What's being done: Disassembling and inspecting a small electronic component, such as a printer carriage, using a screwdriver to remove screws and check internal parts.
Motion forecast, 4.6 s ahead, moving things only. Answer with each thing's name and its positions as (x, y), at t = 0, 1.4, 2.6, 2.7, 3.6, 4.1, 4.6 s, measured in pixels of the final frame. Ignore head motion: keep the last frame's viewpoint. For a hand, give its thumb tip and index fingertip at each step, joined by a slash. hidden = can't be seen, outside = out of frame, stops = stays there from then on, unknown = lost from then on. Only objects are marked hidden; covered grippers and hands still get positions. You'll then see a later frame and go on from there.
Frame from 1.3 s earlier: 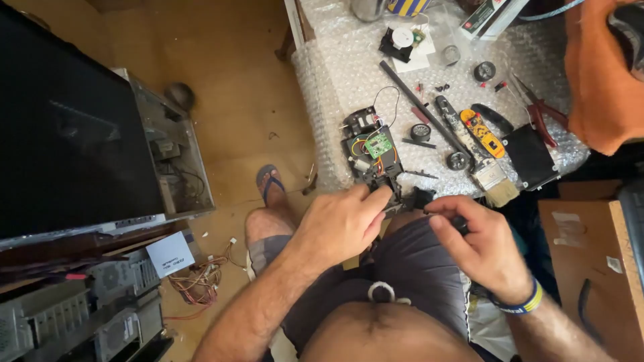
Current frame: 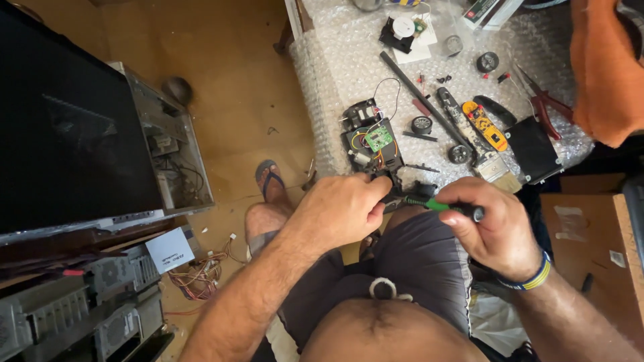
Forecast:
green and black screwdriver: (443, 206) (491, 209) (454, 213) (447, 224) (437, 223) (430, 225) (431, 224)
left hand: (375, 204)/(374, 196) (376, 203)/(375, 195) (375, 204)/(376, 192) (375, 204)/(376, 191) (375, 205)/(377, 190) (378, 206)/(381, 183) (378, 205)/(382, 181)
right hand: (445, 216)/(443, 198) (472, 210)/(467, 205) (466, 224)/(462, 209) (452, 234)/(451, 220) (439, 235)/(439, 217) stops

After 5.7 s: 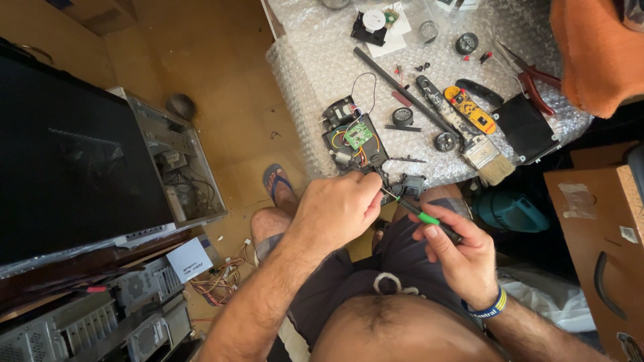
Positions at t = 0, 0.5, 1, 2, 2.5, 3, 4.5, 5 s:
green and black screwdriver: (423, 215) (427, 215) (470, 212) (543, 263) (533, 295) (536, 296) (554, 314) (526, 299)
small metal spring: hidden hidden (380, 175) (458, 248) (449, 272) (447, 280) (460, 293) (460, 295)
left hand: (373, 194)/(366, 194) (371, 190)/(364, 198) (371, 177)/(375, 183) (440, 250)/(449, 239) (437, 270)/(440, 255) (433, 275)/(431, 279) (436, 280)/(425, 293) (444, 296)/(444, 287)
right hand: (428, 229)/(425, 206) (432, 228)/(429, 208) (472, 221)/(481, 210) (477, 254)/(483, 244) (476, 296)/(463, 287) (469, 299)/(463, 292) (491, 316)/(487, 297) (487, 313)/(479, 294)

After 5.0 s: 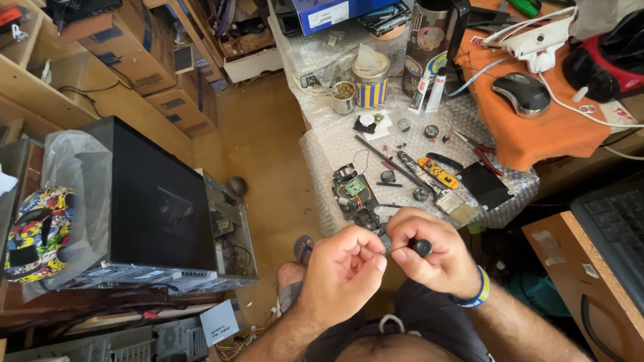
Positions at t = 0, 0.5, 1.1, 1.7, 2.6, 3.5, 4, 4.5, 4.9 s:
green and black screwdriver: (420, 246) (417, 244) (427, 261) (418, 271) (408, 277) (434, 248) (416, 186) (396, 184) (399, 186)
small metal spring: (388, 252) (380, 251) (380, 249) (371, 244) (366, 242) (364, 244) (356, 244) (340, 249) (331, 244)
left hand: (383, 258)/(383, 253) (374, 250)/(372, 256) (373, 247)/(370, 256) (366, 243)/(363, 252) (362, 241)/(359, 250) (359, 246)/(356, 253) (352, 247)/(350, 251) (335, 248)/(332, 252) (326, 245)/(322, 249)
right hand: (394, 251)/(398, 250) (387, 254)/(387, 246) (392, 255)/(385, 247) (389, 268)/(377, 244) (385, 277)/(374, 245) (408, 244)/(397, 229) (406, 191)/(407, 178) (398, 195)/(406, 182) (401, 194)/(401, 181)

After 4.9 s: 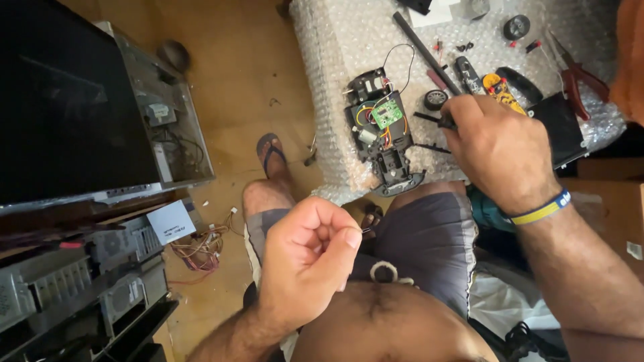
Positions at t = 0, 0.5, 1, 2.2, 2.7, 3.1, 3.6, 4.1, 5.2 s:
green and black screwdriver: (448, 122) (574, 155) (589, 237) (460, 148) (455, 159) (512, 325) outside outside outside
small metal spring: (364, 231) (382, 232) (441, 244) (345, 245) (394, 244) (436, 291) (455, 339) outside outside
short black plastic bar: (429, 118) (520, 130) (541, 229) (446, 128) stops
thin black plastic linkage: (431, 148) (431, 148) (431, 148) (431, 148) (436, 150) (458, 317) (453, 355) outside outside
left hand: (355, 231)/(349, 238) (373, 232)/(367, 240) (433, 245)/(427, 256) (339, 242)/(335, 255) (386, 246)/(380, 255) (428, 280)/(421, 289) (449, 336)/(436, 330) outside/(458, 352) outside
right hand: (447, 133)/(455, 115) (526, 146)/(533, 136) (563, 263)/(547, 246) (462, 160)/(465, 146) (445, 166)/(454, 153) (468, 339)/(455, 311) outside/(473, 344) outside/(488, 349) outside/(494, 361)

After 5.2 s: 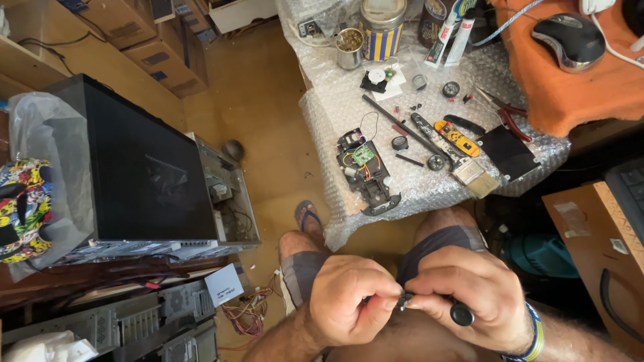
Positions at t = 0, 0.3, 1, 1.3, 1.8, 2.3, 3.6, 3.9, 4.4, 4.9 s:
green and black screwdriver: (460, 313) (455, 296) (445, 257) (446, 255) (441, 252) (434, 244) (437, 238) (436, 237) (434, 238) (450, 277)
thin black plastic linkage: (404, 300) (404, 290) (399, 257) (405, 255) (404, 256) (396, 256) (410, 247) (410, 247) (400, 248) (409, 271)
left hand: (392, 297)/(396, 288) (395, 284)/(395, 275) (391, 258)/(392, 259) (404, 278)/(397, 258) (395, 261)/(393, 260) (391, 253)/(392, 254) (409, 258)/(399, 249) (409, 256)/(401, 251) (401, 251)/(396, 250) (405, 262)/(408, 263)
right hand: (409, 303)/(412, 284) (411, 296)/(413, 286) (405, 271)/(417, 276) (409, 271)/(420, 275) (411, 273)/(415, 271) (403, 268)/(416, 270) (417, 259)/(430, 264) (417, 259)/(425, 264) (406, 254)/(418, 256) (415, 270)/(422, 257)

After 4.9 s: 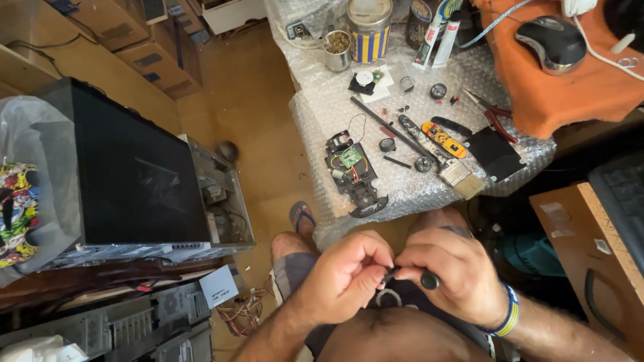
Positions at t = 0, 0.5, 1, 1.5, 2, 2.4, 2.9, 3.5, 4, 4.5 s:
green and black screwdriver: (430, 280) (437, 293) (436, 288) hidden hidden hidden hidden (444, 326) (455, 320) (450, 330)
thin black plastic linkage: (389, 275) (396, 277) (399, 277) (400, 280) (398, 279) (395, 278) (394, 280) (401, 293) (397, 298) (396, 299)
left hand: (385, 266)/(388, 266) (383, 270)/(387, 264) (381, 268)/(383, 270) (385, 271)/(388, 270) (381, 269)/(386, 267) (376, 269)/(384, 268) (376, 268)/(381, 268) (381, 294)/(392, 289) (390, 285)/(393, 287) (385, 285)/(391, 288)
right hand: (396, 273)/(403, 260) (409, 273)/(413, 257) (410, 275)/(413, 261) (412, 277)/(417, 262) (409, 277)/(414, 262) (408, 275)/(411, 260) (408, 276)/(411, 263) (415, 291)/(415, 276) (411, 294)/(409, 284) (410, 297)/(406, 286)

